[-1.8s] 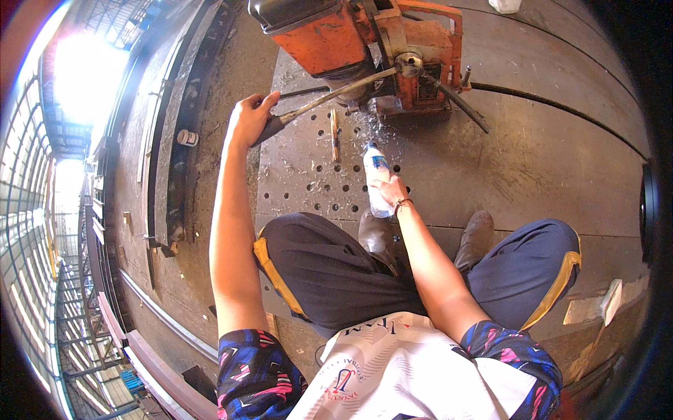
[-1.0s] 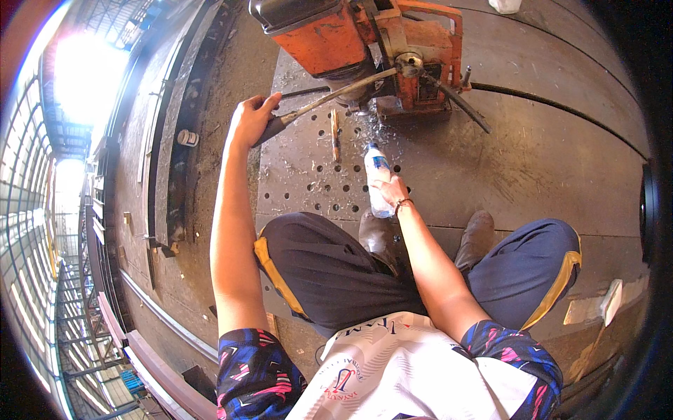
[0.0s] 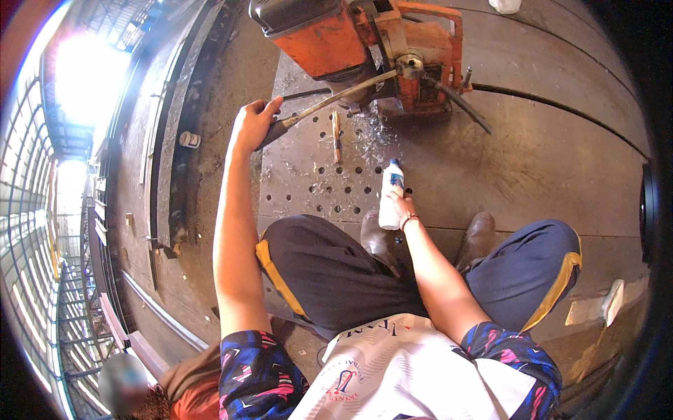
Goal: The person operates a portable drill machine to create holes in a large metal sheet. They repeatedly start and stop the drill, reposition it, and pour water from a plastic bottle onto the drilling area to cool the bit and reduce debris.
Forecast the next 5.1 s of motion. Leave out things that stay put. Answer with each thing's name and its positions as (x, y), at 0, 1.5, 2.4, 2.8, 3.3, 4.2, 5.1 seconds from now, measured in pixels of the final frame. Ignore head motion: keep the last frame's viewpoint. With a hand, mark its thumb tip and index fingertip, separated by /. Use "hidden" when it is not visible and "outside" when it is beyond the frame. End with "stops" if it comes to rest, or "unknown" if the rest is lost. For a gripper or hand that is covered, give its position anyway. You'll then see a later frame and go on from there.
clear plastic water bottle with blue cap: (391, 195) (379, 184) stops
left hand: (281, 101)/(272, 115) (285, 103)/(277, 115) (286, 105)/(279, 114) (286, 106)/(277, 114) (291, 103)/(284, 114) (314, 113)/(295, 141) (313, 117)/(296, 139)
right hand: (380, 191)/(387, 192) (374, 181)/(374, 183) stops

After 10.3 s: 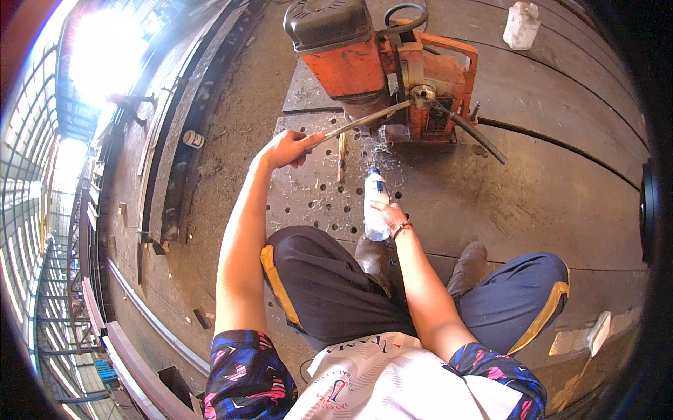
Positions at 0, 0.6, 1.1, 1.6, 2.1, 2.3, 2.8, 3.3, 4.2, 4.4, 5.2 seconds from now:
clear plastic water bottle with blue cap: (375, 205) (375, 203) (376, 204) (375, 203) (375, 203) (375, 203) (376, 203) (376, 203) (375, 199) (372, 191) (393, 198)
right hand: (369, 202)/(370, 203) (368, 200)/(369, 202) (369, 202)/(369, 202) (370, 202)/(369, 203) (369, 202)/(370, 202) (369, 201)/(369, 202) (370, 202)/(370, 202) (369, 202)/(370, 202) (367, 199)/(370, 195) (364, 197)/(370, 186) (381, 201)/(391, 203)

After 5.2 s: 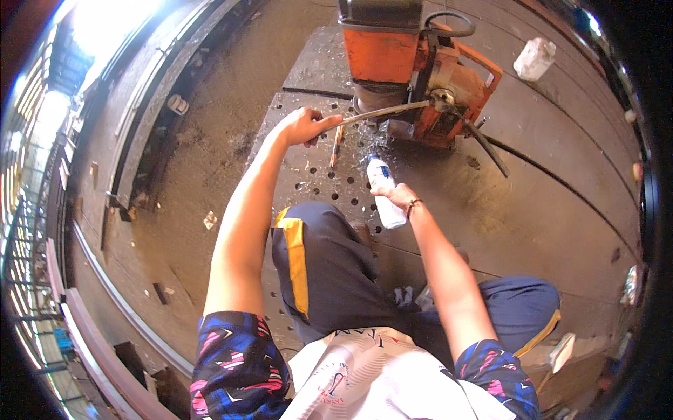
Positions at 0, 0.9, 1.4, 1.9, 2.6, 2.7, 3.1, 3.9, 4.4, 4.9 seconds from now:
clear plastic water bottle with blue cap: (385, 192) (425, 182) (420, 191) (420, 201) stops
left hand: (341, 119)/(318, 136) (344, 120)/(317, 138) (346, 120)/(318, 140) (346, 120)/(321, 137) (346, 122)/(318, 140) (346, 122)/(319, 139) (343, 125)/(319, 141) (345, 123)/(317, 141) (345, 123)/(322, 139) (340, 140)/(313, 143)
right hand: (373, 193)/(381, 197) (411, 178)/(417, 186) (414, 192)/(413, 197) (415, 203)/(414, 207) (412, 198)/(411, 203) stops

